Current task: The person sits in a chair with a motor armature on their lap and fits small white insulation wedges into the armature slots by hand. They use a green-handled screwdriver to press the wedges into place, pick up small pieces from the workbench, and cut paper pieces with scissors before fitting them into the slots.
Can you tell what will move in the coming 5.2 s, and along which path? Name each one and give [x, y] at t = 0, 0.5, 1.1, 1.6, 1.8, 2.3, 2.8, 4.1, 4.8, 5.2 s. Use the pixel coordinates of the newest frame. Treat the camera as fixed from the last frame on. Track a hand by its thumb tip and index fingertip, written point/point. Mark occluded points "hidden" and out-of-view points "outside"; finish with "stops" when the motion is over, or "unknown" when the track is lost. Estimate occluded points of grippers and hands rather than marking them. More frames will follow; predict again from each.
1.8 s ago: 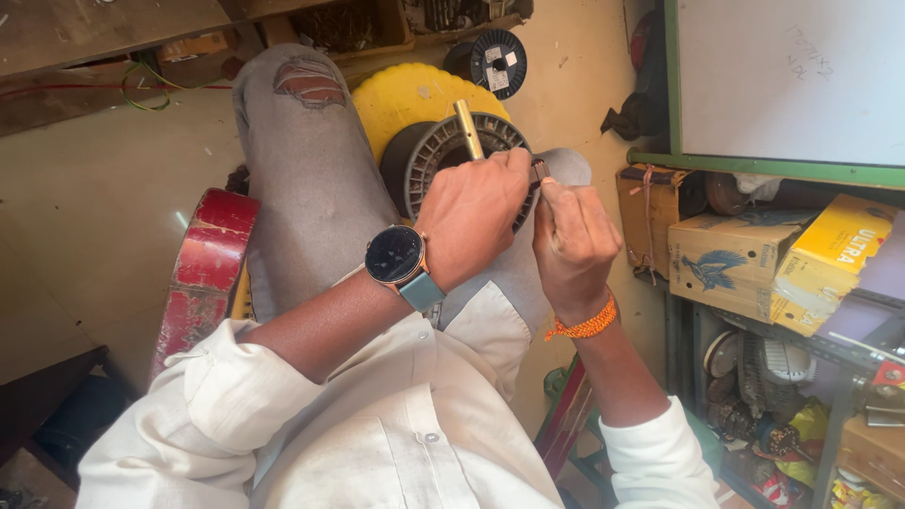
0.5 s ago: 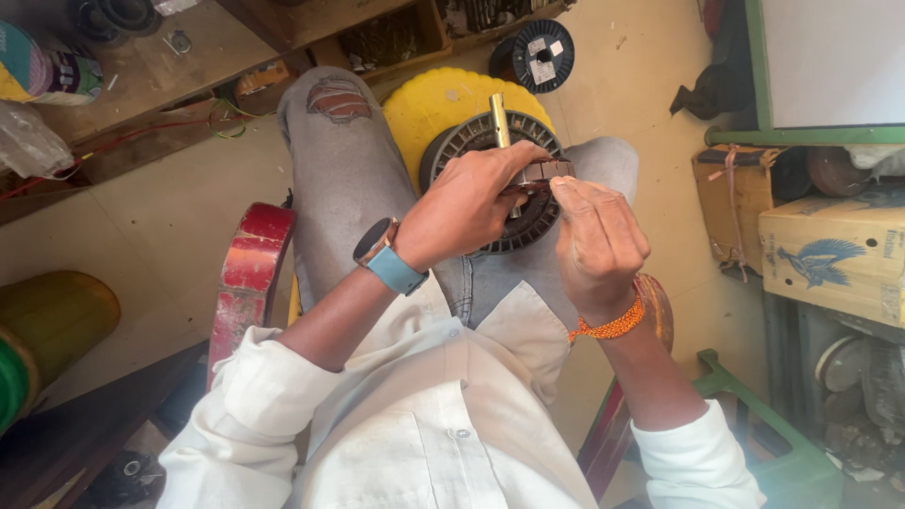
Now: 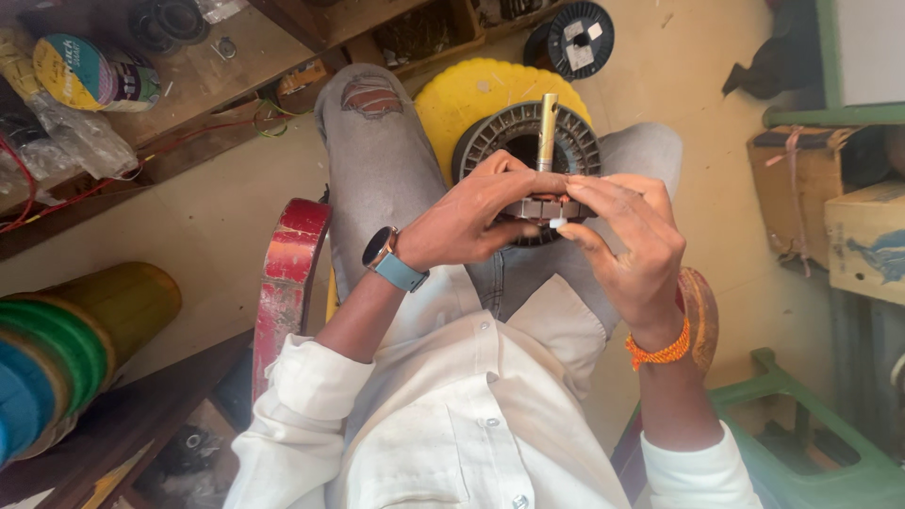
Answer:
motor armature with copper windings and shaft: [544, 208] [545, 206] [545, 203] [543, 210] [541, 196] [531, 173] [517, 146] [540, 190] [540, 184] [533, 179]
green-handled screwdriver: hidden hidden hidden hidden hidden outside outside [657, 271] [630, 275] [610, 270]
left hand: [539, 238]/[568, 183] [554, 243]/[533, 198] [554, 238]/[531, 202] [549, 255]/[527, 218] [545, 248]/[526, 208] [545, 207]/[523, 164] [530, 137]/[522, 131] [556, 238]/[529, 192] stops
right hand: [555, 225]/[576, 185] [552, 242]/[572, 203] [550, 239]/[566, 205] [548, 252]/[565, 221] [552, 246]/[562, 214] outside outside [595, 253]/[633, 232] [580, 239]/[617, 225] [563, 234]/[596, 222]

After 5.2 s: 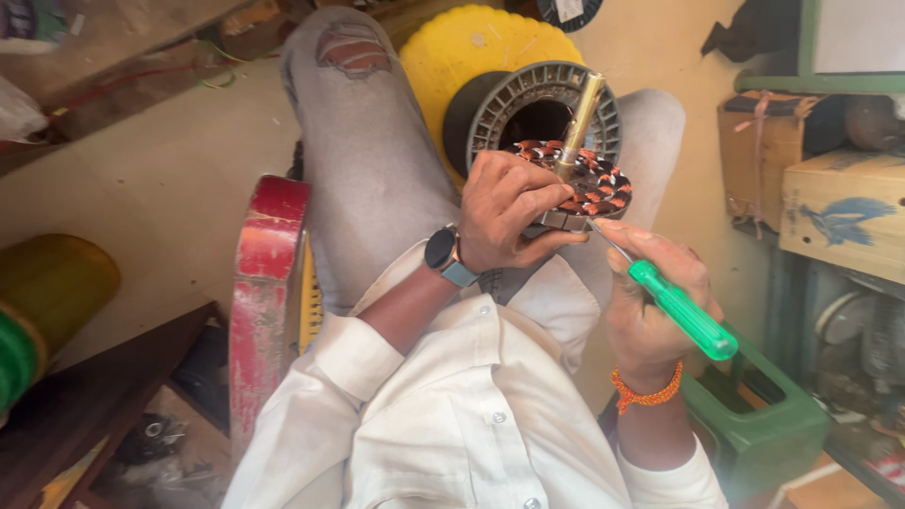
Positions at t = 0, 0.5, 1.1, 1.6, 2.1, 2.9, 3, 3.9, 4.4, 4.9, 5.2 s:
motor armature with copper windings and shaft: [568, 182] [565, 185] [580, 182] [578, 183] [585, 186] [585, 173] [583, 172] [581, 161] stops
green-handled screwdriver: [662, 290] [641, 285] [768, 253] [637, 234] [632, 232] [630, 229] [631, 222] [716, 224] [703, 196] [674, 192] [678, 175]
left hand: [586, 239]/[568, 191] [585, 241]/[563, 194] [596, 234]/[567, 198] [590, 243]/[573, 198] [584, 237]/[575, 192] [592, 228]/[571, 187] [593, 224]/[574, 181] [566, 189]/[589, 138] [571, 196]/[588, 141] [572, 184]/[596, 137] [579, 183]/[599, 134]
right hand: [609, 248]/[644, 237] [592, 241]/[616, 242] [703, 246]/[720, 229] [594, 239]/[614, 201] [599, 230]/[613, 192] [606, 213]/[614, 185] [604, 212]/[614, 181] [738, 240]/[691, 200] [687, 197]/[673, 154] [610, 182]/[627, 166] [615, 171]/[633, 153]

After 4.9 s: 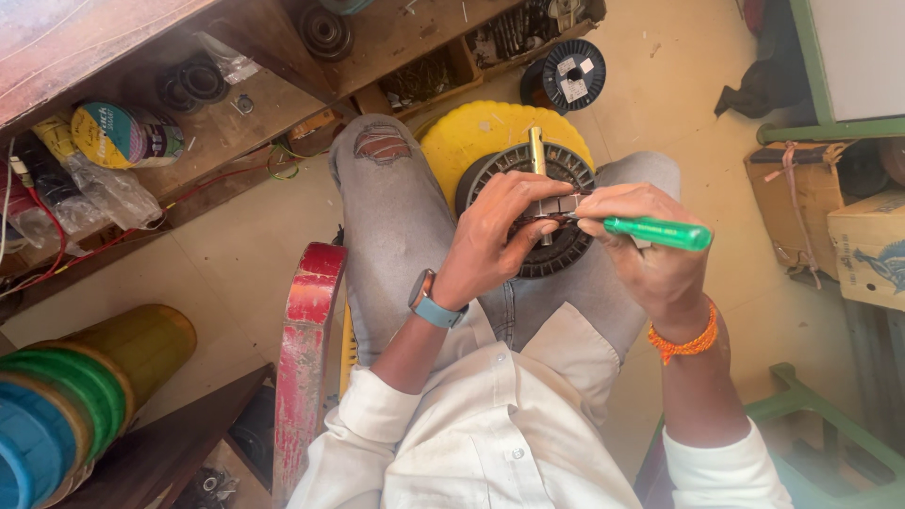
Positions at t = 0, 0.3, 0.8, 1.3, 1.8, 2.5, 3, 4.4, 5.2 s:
motor armature with copper windings and shaft: [549, 208] [548, 210] [549, 212] [553, 239] [555, 238] [552, 220] [561, 212] [556, 203] [565, 208]
green-handled screwdriver: [635, 228] [639, 213] [653, 231] [671, 274] [647, 273] [704, 246] [680, 206] [645, 248] [692, 207]
left hand: [552, 229]/[562, 188] [557, 228]/[564, 185] [559, 237]/[557, 177] [560, 285]/[559, 237] [559, 284]/[565, 243] [543, 246]/[545, 204] [560, 232]/[573, 186] [544, 212]/[554, 181] [568, 234]/[594, 183]
right hand: [581, 224]/[593, 209] [586, 215]/[599, 199] [598, 227]/[605, 218] [617, 267]/[631, 261] [592, 261]/[608, 248] [654, 243]/[668, 232] [628, 208]/[636, 195] [589, 221]/[604, 218] [649, 208]/[657, 198]

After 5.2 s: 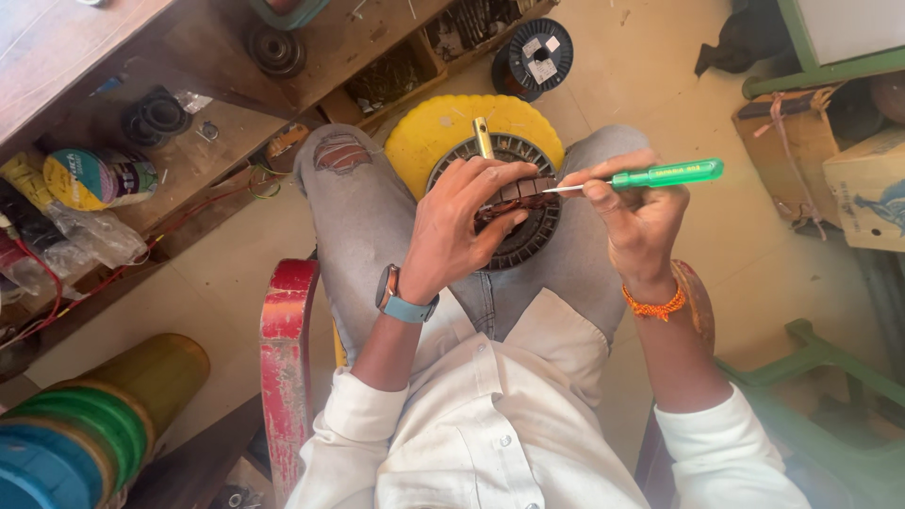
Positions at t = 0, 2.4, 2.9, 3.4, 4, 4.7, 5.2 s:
left hand: [518, 220]/[531, 167] [500, 227]/[500, 175] [510, 219]/[509, 186] [523, 204]/[515, 170] [513, 201]/[512, 163] [488, 226]/[486, 180] [502, 221]/[506, 175]

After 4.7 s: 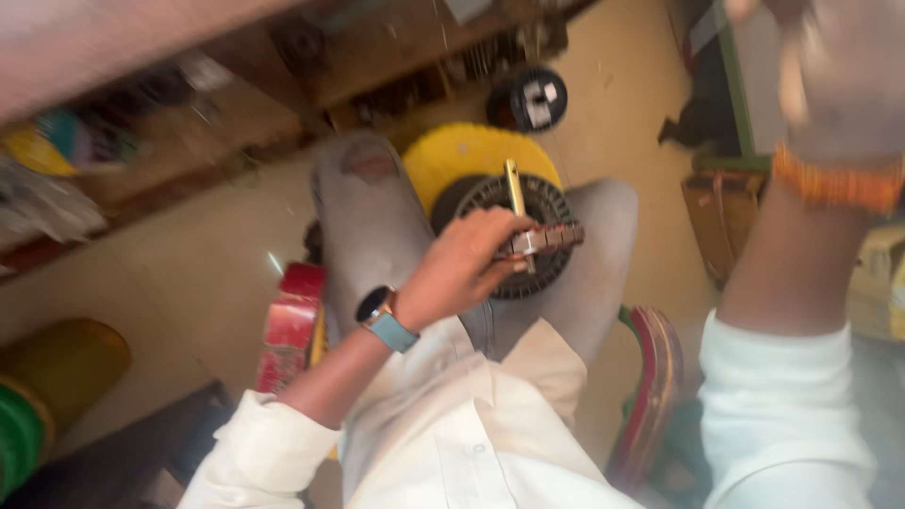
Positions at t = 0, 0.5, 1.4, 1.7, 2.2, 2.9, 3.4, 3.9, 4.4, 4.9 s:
green-handled screwdriver: hidden [669, 242] [635, 259] [640, 260] [631, 255] [616, 263] [638, 261] [652, 249] [627, 261] [580, 253]
left hand: [520, 270]/[529, 229] [537, 269]/[551, 229] [568, 266]/[568, 230] [571, 263]/[567, 226] [554, 267]/[550, 217] [553, 260]/[548, 227] [556, 264]/[560, 229] [544, 260]/[553, 224] [556, 260]/[576, 222] [553, 263]/[572, 212]
right hand: [809, 20]/[806, 0] [681, 254]/[662, 223] [604, 252]/[639, 235] [617, 257]/[652, 230] [590, 257]/[614, 226] [580, 259]/[587, 244] [600, 252]/[611, 241] [619, 249]/[628, 234] [592, 252]/[603, 240] [569, 261]/[576, 245]

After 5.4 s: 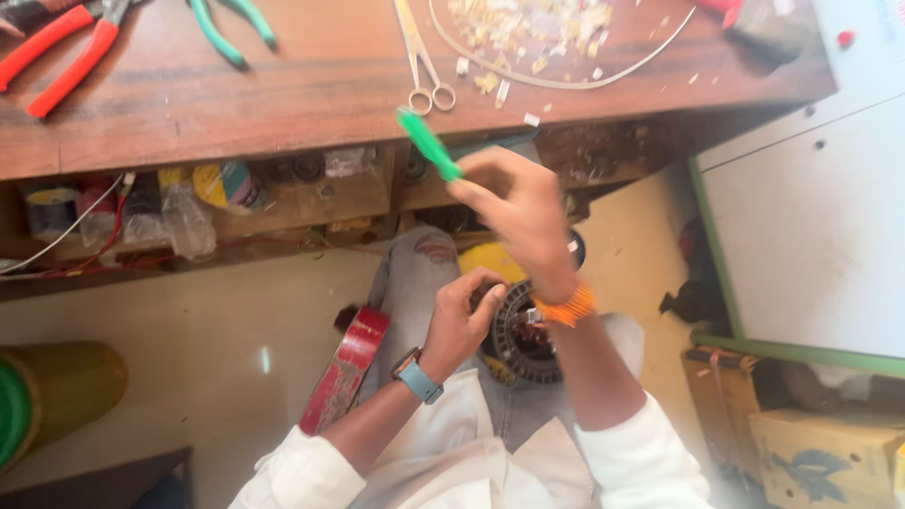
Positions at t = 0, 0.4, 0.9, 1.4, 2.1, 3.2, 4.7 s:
green-handled screwdriver: [436, 156] outside stops
white insulation paper piece: hidden hidden hidden hidden hidden [693, 57] outside
left hand: [500, 289]/[503, 287] [487, 259]/[489, 258] [494, 263]/[495, 261] [493, 251]/[494, 248] [492, 262]/[493, 266] [495, 277]/[497, 279] [498, 283]/[498, 283]
right hand: [460, 185]/[463, 176] [466, 73]/[458, 68] outside outside outside [692, 64]/[695, 43] outside

